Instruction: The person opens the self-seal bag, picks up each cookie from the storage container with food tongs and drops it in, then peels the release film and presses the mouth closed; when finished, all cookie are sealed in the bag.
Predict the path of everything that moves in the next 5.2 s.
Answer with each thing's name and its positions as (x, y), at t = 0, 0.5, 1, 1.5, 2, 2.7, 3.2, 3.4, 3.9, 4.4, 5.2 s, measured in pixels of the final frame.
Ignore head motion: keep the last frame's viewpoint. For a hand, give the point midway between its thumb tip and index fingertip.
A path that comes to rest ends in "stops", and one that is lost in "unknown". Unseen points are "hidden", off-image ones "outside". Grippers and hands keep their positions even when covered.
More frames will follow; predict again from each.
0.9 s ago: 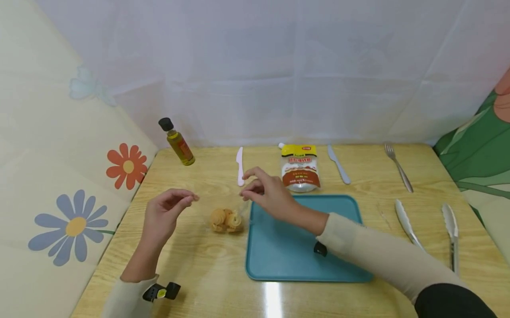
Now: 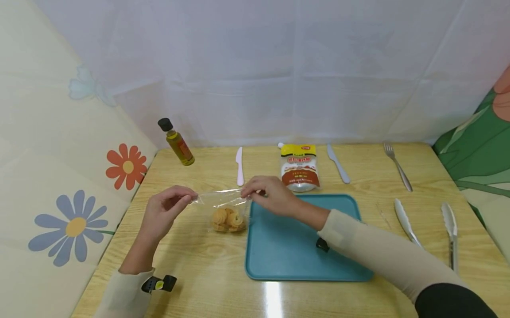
clear self-seal bag with cookies: (225, 212) (225, 214) (226, 217) (226, 216) (226, 216) (220, 224) (215, 244) (220, 231) (226, 224) stops
left hand: (179, 195) (185, 196) (205, 201) (199, 203) (189, 207) (177, 214) (173, 222) (184, 207) (195, 193) (217, 214) (217, 211)
right hand: (229, 194) (209, 195) (205, 204) (211, 203) (221, 201) (222, 210) (215, 222) (219, 206) (232, 194) (214, 227) (213, 220)

